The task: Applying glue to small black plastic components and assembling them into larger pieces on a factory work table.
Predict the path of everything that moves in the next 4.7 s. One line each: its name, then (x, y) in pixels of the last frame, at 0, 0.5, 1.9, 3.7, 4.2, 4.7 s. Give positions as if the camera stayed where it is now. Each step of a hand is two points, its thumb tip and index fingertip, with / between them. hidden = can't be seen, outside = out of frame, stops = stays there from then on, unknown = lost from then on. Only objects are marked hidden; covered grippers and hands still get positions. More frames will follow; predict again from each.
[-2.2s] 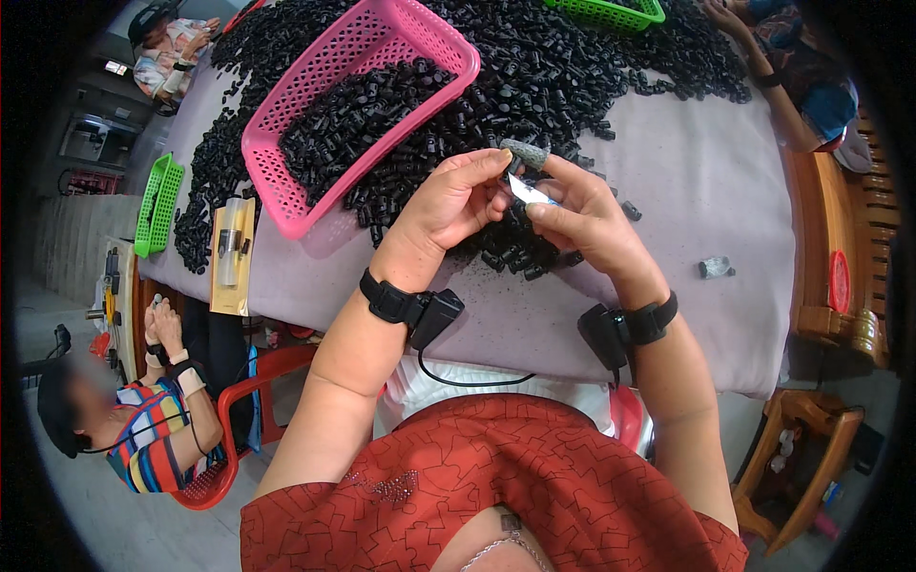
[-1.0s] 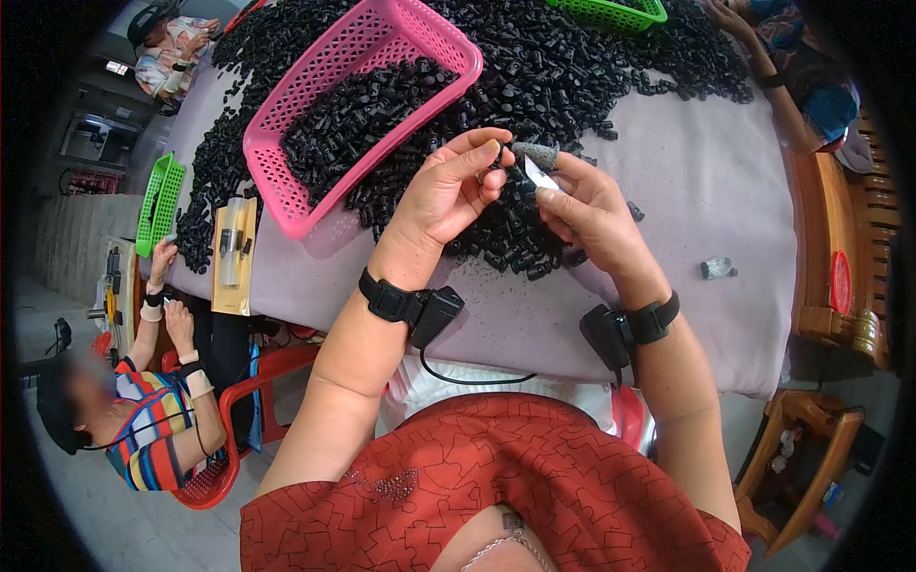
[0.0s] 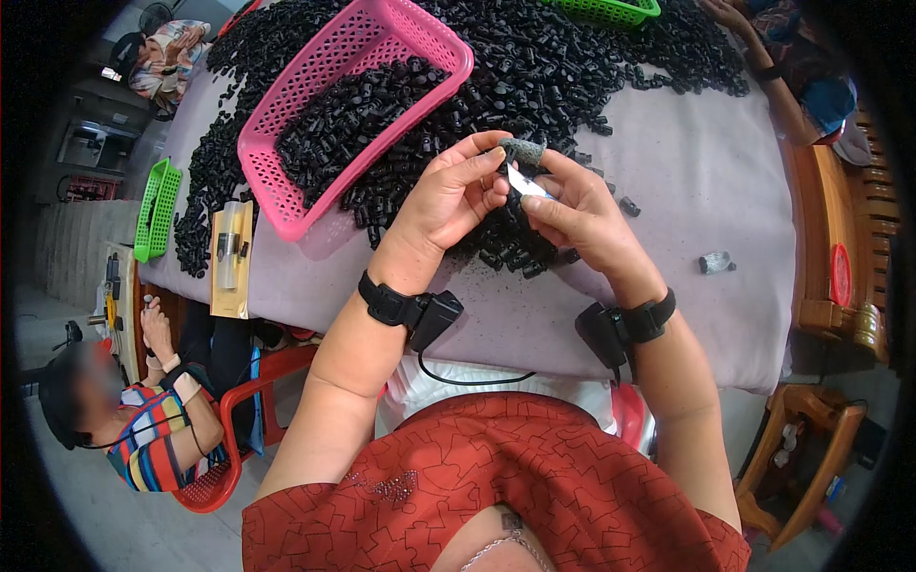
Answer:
small silver trimming blade: (527, 186) (526, 183) (531, 175) (526, 154) stops
left hand: (494, 148)/(508, 135) (495, 152)/(508, 138) (496, 153)/(508, 141) outside unknown
right hand: (526, 200)/(512, 157) (529, 198)/(509, 158) (526, 194)/(510, 161) (526, 175)/(515, 166) (521, 173)/(509, 164) (518, 173)/(510, 169)

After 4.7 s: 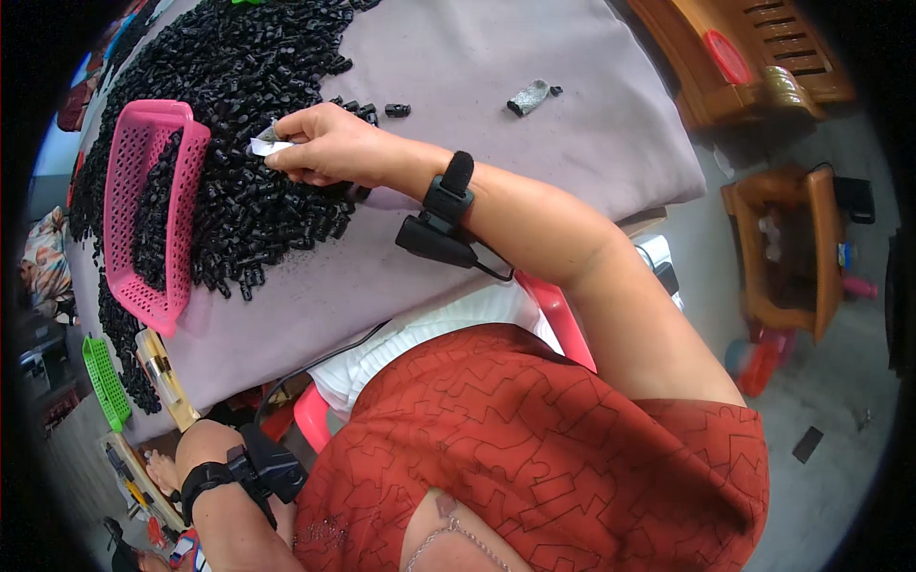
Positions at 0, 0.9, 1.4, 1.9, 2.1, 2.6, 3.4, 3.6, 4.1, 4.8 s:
small silver trimming blade: (268, 146) (327, 80) (332, 112) (299, 106) (341, 135) (266, 143) (268, 192) stops
small black plastic component: hidden hidden hidden hidden hidden (246, 168) (257, 191) stops
left hand: outside (329, 291)/(320, 257) (354, 217)/(327, 175) (314, 211)/(310, 188) (317, 209)/(313, 188) (233, 177)/(239, 157) (239, 195)/(250, 167) (239, 196)/(252, 159) stops
right hand: (266, 167)/(265, 167) (304, 104)/(310, 104) (327, 129)/(334, 131) (291, 129)/(303, 129) (330, 149)/(342, 149) (260, 168)/(262, 149) (265, 210)/(250, 174) (262, 214)/(246, 180) (262, 213)/(250, 186) (267, 209)/(251, 187)

